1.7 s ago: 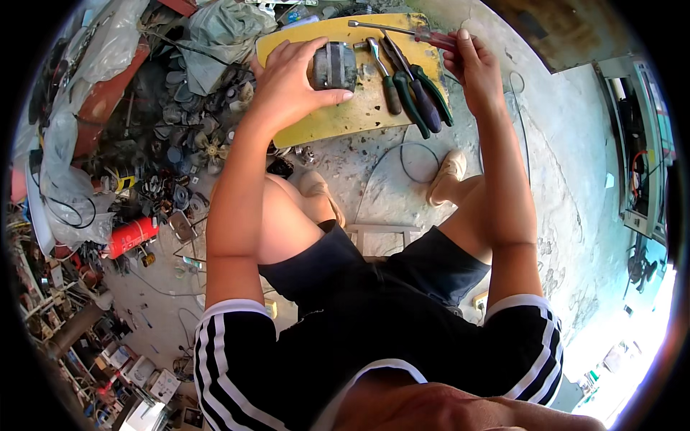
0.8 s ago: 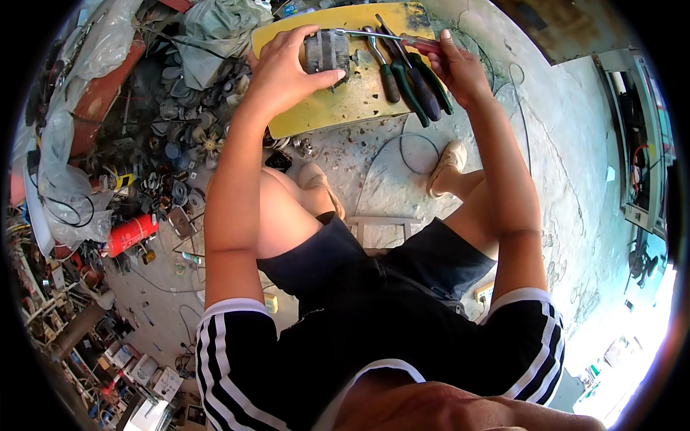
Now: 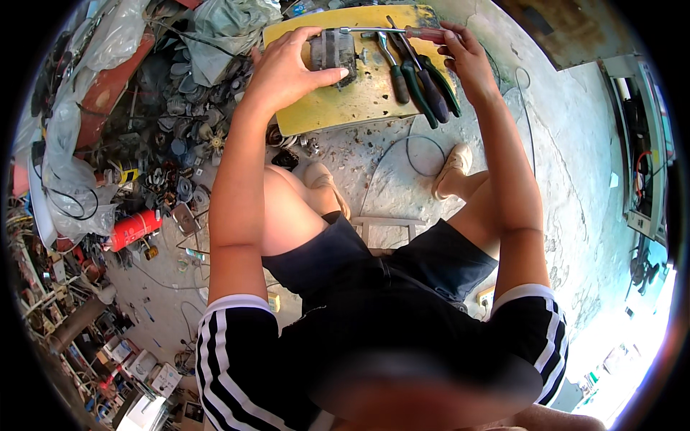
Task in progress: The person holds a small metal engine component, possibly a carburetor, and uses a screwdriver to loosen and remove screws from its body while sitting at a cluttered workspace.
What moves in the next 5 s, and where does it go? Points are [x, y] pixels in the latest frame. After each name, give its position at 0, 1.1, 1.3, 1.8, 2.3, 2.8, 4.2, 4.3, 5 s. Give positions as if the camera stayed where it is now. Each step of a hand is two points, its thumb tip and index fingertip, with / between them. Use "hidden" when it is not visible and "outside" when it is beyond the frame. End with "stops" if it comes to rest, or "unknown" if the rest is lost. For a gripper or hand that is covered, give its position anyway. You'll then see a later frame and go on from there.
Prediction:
left hand: [341, 77]/[315, 30] [347, 77]/[321, 29] [349, 77]/[323, 26] [349, 77]/[326, 28] [351, 75]/[325, 22] [350, 77]/[329, 27] stops
right hand: [446, 30]/[437, 26] [455, 36]/[446, 32] [454, 35]/[444, 32] [453, 39]/[444, 34] stops

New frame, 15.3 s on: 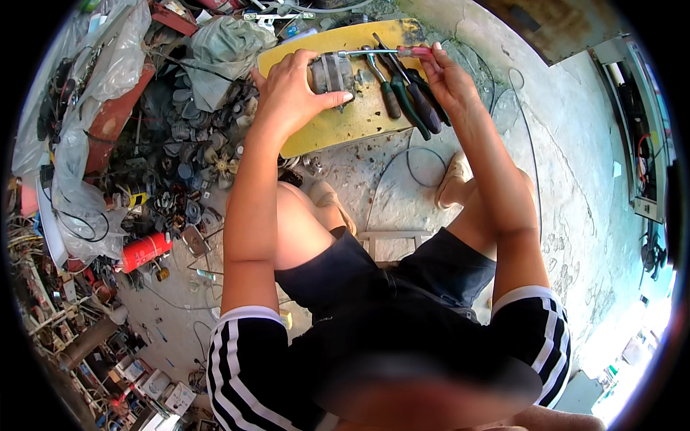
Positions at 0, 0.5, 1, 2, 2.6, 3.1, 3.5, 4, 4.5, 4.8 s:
red-handled socket screwdriver: [389, 51] [389, 48] [390, 51] [397, 42] [397, 46] [400, 41] [416, 30] [407, 58] [404, 74] [399, 76]
left hand: [345, 98]/[312, 55] [345, 99]/[311, 51] [345, 99]/[310, 54] [337, 82]/[312, 55] [316, 56]/[314, 56] [285, 48]/[285, 52] [354, 54]/[347, 43] [338, 100]/[318, 50] stops
right hand: [437, 45]/[429, 44] [436, 44]/[425, 40] [437, 49]/[427, 45] [449, 39]/[440, 36] [449, 41]/[439, 39] [455, 39]/[443, 37] [471, 39]/[461, 35] [462, 48]/[448, 46] [454, 58]/[441, 59] [448, 60]/[434, 62]

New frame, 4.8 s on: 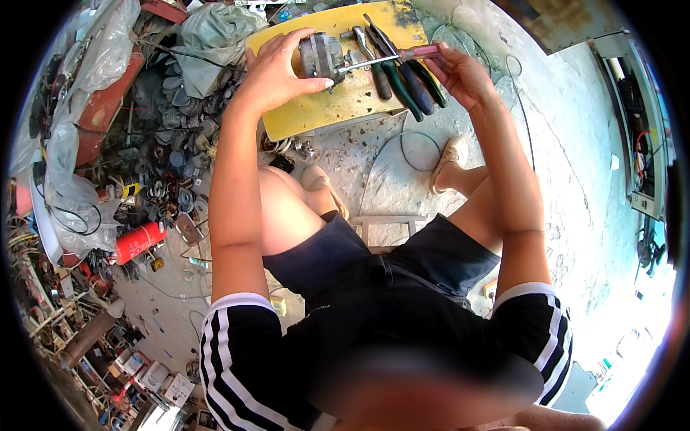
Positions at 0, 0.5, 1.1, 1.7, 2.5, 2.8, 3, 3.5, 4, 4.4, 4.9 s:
right hand: [442, 42]/[427, 43] [439, 37]/[431, 58] [440, 37]/[426, 40] [444, 39]/[432, 34] [439, 38]/[428, 33] [439, 38]/[428, 33] [440, 39]/[428, 35] [442, 39]/[432, 32] stops

